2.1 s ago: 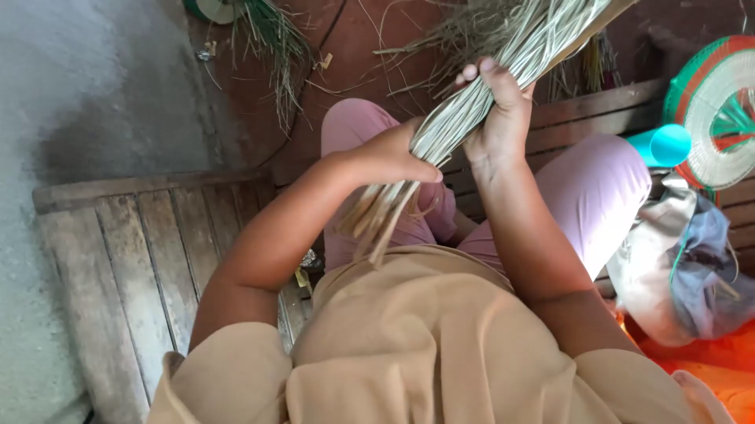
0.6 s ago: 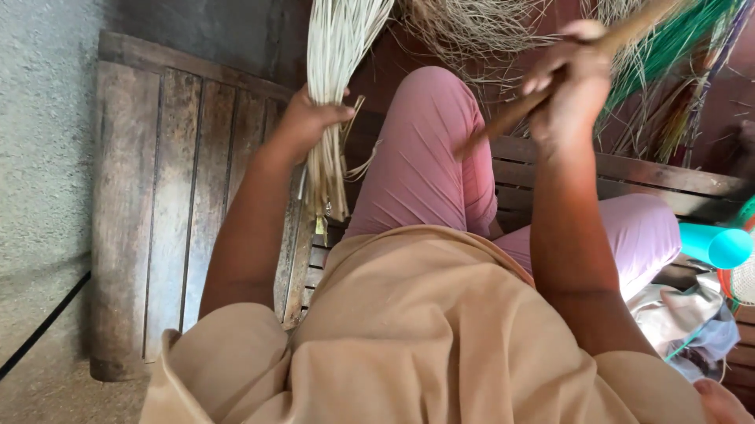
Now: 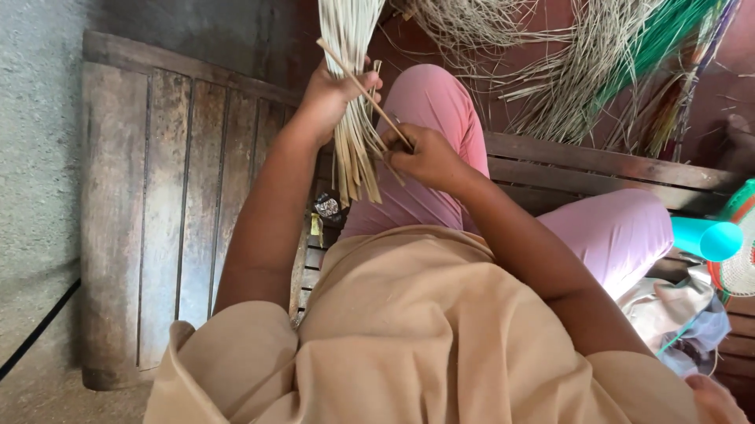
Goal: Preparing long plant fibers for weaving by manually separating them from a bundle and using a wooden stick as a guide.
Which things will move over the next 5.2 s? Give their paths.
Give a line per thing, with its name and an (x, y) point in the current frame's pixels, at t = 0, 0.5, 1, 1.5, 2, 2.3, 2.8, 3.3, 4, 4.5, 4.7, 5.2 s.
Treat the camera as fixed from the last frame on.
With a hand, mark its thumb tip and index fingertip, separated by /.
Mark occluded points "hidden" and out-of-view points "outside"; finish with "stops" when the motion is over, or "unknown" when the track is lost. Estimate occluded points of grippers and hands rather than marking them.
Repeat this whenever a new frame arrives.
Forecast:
large bundle of pale plant fibers: (349, 33) (337, 34) (344, 45) (333, 49) (424, 1) (421, 47) (433, 22) (454, 30) outside (583, 23) (589, 22) (566, 1)
flat wooden stick: (387, 120) (386, 162) (552, 98) (683, 99) (716, 106) (666, 94) (588, 113) (596, 115) (682, 125) (599, 78) (580, 71) (543, 58)
thin strands of pale fiber: (377, 112) (357, 143) (469, 82) (717, 55) (700, 91) (686, 48) (578, 76) (594, 63) (692, 76) (579, 43) hidden hidden
left hand: (377, 76)/(368, 62) (354, 93)/(340, 77) (347, 108)/(333, 116) (326, 131)/(310, 121) (387, 72)/(382, 67) outside (349, 125)/(340, 114) (352, 147)/(355, 139) (480, 8)/outside (578, 72)/(575, 53) (576, 94)/(548, 94) (550, 108)/(538, 97)
right hand: (389, 157)/(383, 148) (417, 196)/(404, 194) (524, 115)/(515, 108) outside/(753, 32) (719, 75)/(686, 88) (662, 69)/(663, 52) (566, 108)/(558, 94) (574, 102)/(561, 94) (673, 91)/(662, 77) (591, 8)/(565, 26) (582, 21)/(564, 32) (537, 63)/(530, 67)

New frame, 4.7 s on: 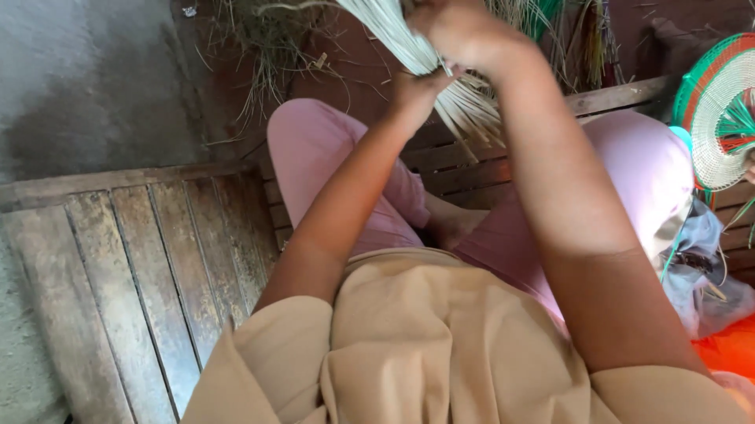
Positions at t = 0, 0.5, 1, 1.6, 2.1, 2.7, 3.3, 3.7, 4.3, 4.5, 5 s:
large bundle of pale plant fibers: (383, 24) (370, 7) (396, 31) (385, 15) (372, 40) (367, 18) stops
flat wooden stick: (436, 54) (413, 50) (495, 29) (479, 66) (487, 73) (531, 72) (464, 93) (462, 110) (462, 95) (450, 106) (454, 102)
thin strands of pale fiber: hidden hidden hidden (473, 27) (475, 46) (514, 31) (431, 43) (439, 53) (395, 4) (398, 5) (391, 11)
left hand: (461, 69)/(437, 78) (451, 87)/(441, 80) (467, 122)/(461, 118) (435, 183)/(434, 169) (429, 141)/(443, 134) (462, 139)/(461, 138) (433, 124)/(428, 125) (428, 145)/(426, 142) (421, 120)/(418, 112) (420, 112)/(418, 109) (416, 111)/(410, 114)
right hand: (414, 12)/(412, 24) (408, 58)/(408, 61) outside/(433, 5) (461, 60)/(458, 66) (468, 70)/(461, 75) (499, 81)/(491, 69) (429, 110)/(435, 100) (430, 130)/(435, 120) (419, 133)/(429, 114) (417, 137)/(421, 125) (428, 130)/(429, 121)

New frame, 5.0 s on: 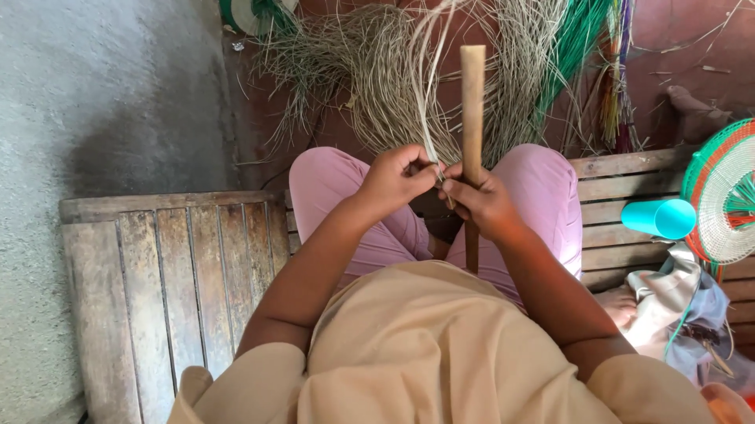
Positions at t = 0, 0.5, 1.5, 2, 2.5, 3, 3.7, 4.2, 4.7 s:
flat wooden stick: (472, 163) (476, 180) (465, 141) (447, 138) (436, 150) (453, 159) (443, 135) (413, 224) (432, 171)
thin strands of pale fiber: (422, 82) (439, 88) (359, 102) (362, 115) (353, 79) (358, 71) (357, 99) (321, 87) (459, 57)
left hand: (437, 168)/(431, 170) (436, 168)/(433, 170) (417, 129)/(415, 126) (428, 140)/(435, 136) (426, 134)/(432, 131) (434, 129)/(440, 131) (424, 134)/(429, 158) (378, 116)/(386, 118) (422, 156)/(433, 134)
right hand: (446, 184)/(447, 176) (422, 189)/(429, 176) (474, 142)/(453, 153) (449, 134)/(433, 160) (422, 156)/(435, 141) (444, 165)/(449, 172) (441, 142)/(428, 152) (401, 226)/(412, 225) (435, 148)/(422, 168)

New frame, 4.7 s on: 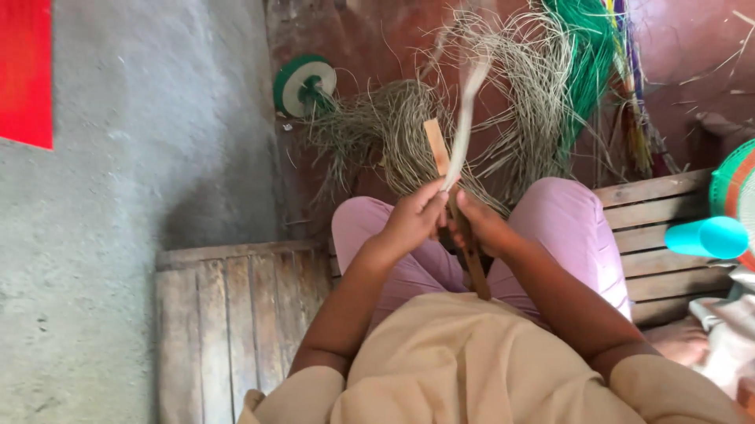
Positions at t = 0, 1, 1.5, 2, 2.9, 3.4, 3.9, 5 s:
flat wooden stick: (457, 210) (455, 196) (465, 176) (450, 184) (464, 212) (487, 171) (478, 182) (462, 210)
thin strands of pale fiber: (466, 112) (514, 135) (534, 159) (527, 164) (493, 197) (505, 178) (466, 138) (425, 98)
left hand: (443, 195)/(452, 176) (449, 205)/(447, 198) (445, 193)/(448, 179) (439, 177)/(448, 177) (381, 167)/(391, 175) (421, 198)/(416, 194) (433, 206)/(430, 192) (406, 175)/(407, 166)
right hand: (456, 188)/(447, 208) (448, 198)/(447, 215) (457, 176)/(452, 207) (440, 188)/(441, 191) (458, 225)/(463, 242) (477, 167)/(473, 175) (467, 177)/(467, 184) (455, 208)/(458, 216)

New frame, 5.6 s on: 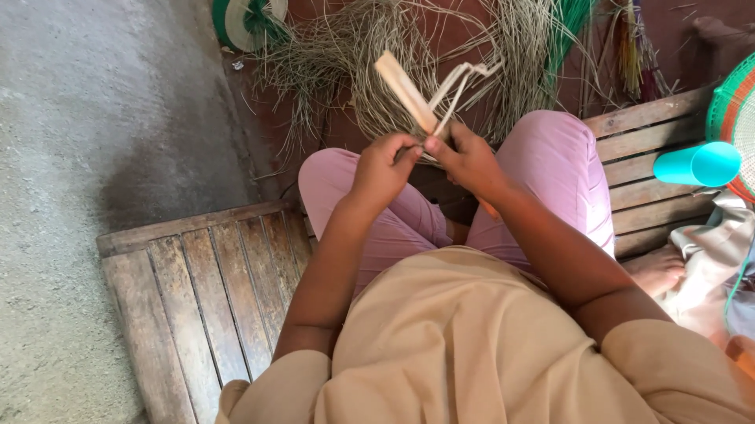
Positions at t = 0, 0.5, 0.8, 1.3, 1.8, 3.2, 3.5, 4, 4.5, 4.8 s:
flat wooden stick: (436, 132) (427, 138) (452, 146) (463, 117) (440, 130) (448, 129) (478, 129) (442, 124) (426, 120) (473, 137)
thin strands of pale fiber: (466, 68) (485, 71) (462, 95) (385, 112) (459, 116) (398, 138) (393, 125) (402, 130) (416, 125) (403, 131)
left hand: (423, 150)/(420, 143) (419, 147)/(418, 144) (381, 137)/(381, 132) (376, 140)/(361, 103) (423, 150)/(429, 140) (432, 143)/(438, 135) (400, 125)/(407, 125) (407, 132)/(412, 127) (418, 127)/(418, 121) (363, 120)/(363, 117)
right hand: (427, 139)/(436, 147) (433, 143)/(431, 157) (462, 153)/(455, 170) (470, 106)/(451, 137) (432, 143)/(421, 144) (449, 142)/(441, 152) (481, 142)/(465, 156) (429, 152)/(436, 130) (437, 124)/(426, 149) (483, 138)/(462, 164)

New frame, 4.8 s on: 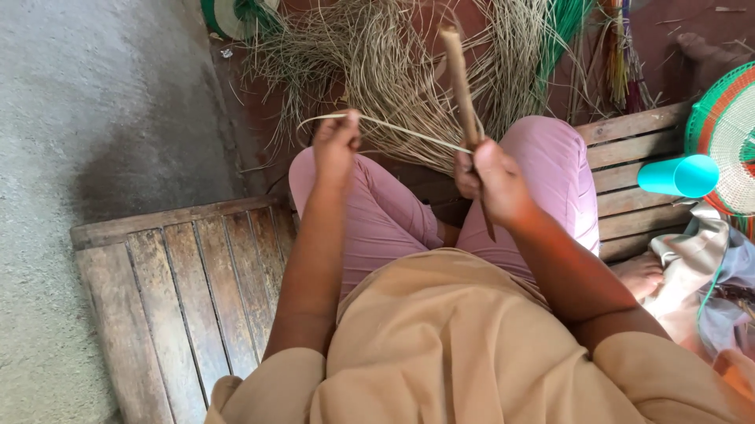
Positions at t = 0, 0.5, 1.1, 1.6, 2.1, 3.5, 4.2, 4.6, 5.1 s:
flat wooden stick: (472, 139) (450, 115) (443, 145) (511, 110) (451, 124) (438, 108) (438, 141) (462, 174) (474, 93)
thin strands of pale fiber: (401, 130) (416, 131) (373, 112) (355, 106) (405, 117) (425, 113) (411, 130) (393, 139) (409, 110)
left hand: (361, 117)/(361, 114) (433, 139)/(430, 126) (401, 120)/(401, 113) (381, 118)/(383, 101) (443, 132)/(442, 127) (418, 116)/(415, 115) (397, 118)/(396, 120) (364, 118)/(362, 122) (379, 106)/(372, 109)
right hand: (482, 141)/(460, 166) (447, 123)/(441, 133) (445, 151)/(433, 165) (523, 118)/(485, 142) (458, 136)/(447, 150) (434, 133)/(429, 121) (437, 146)/(435, 156) (456, 182)/(457, 189) (466, 103)/(467, 101)

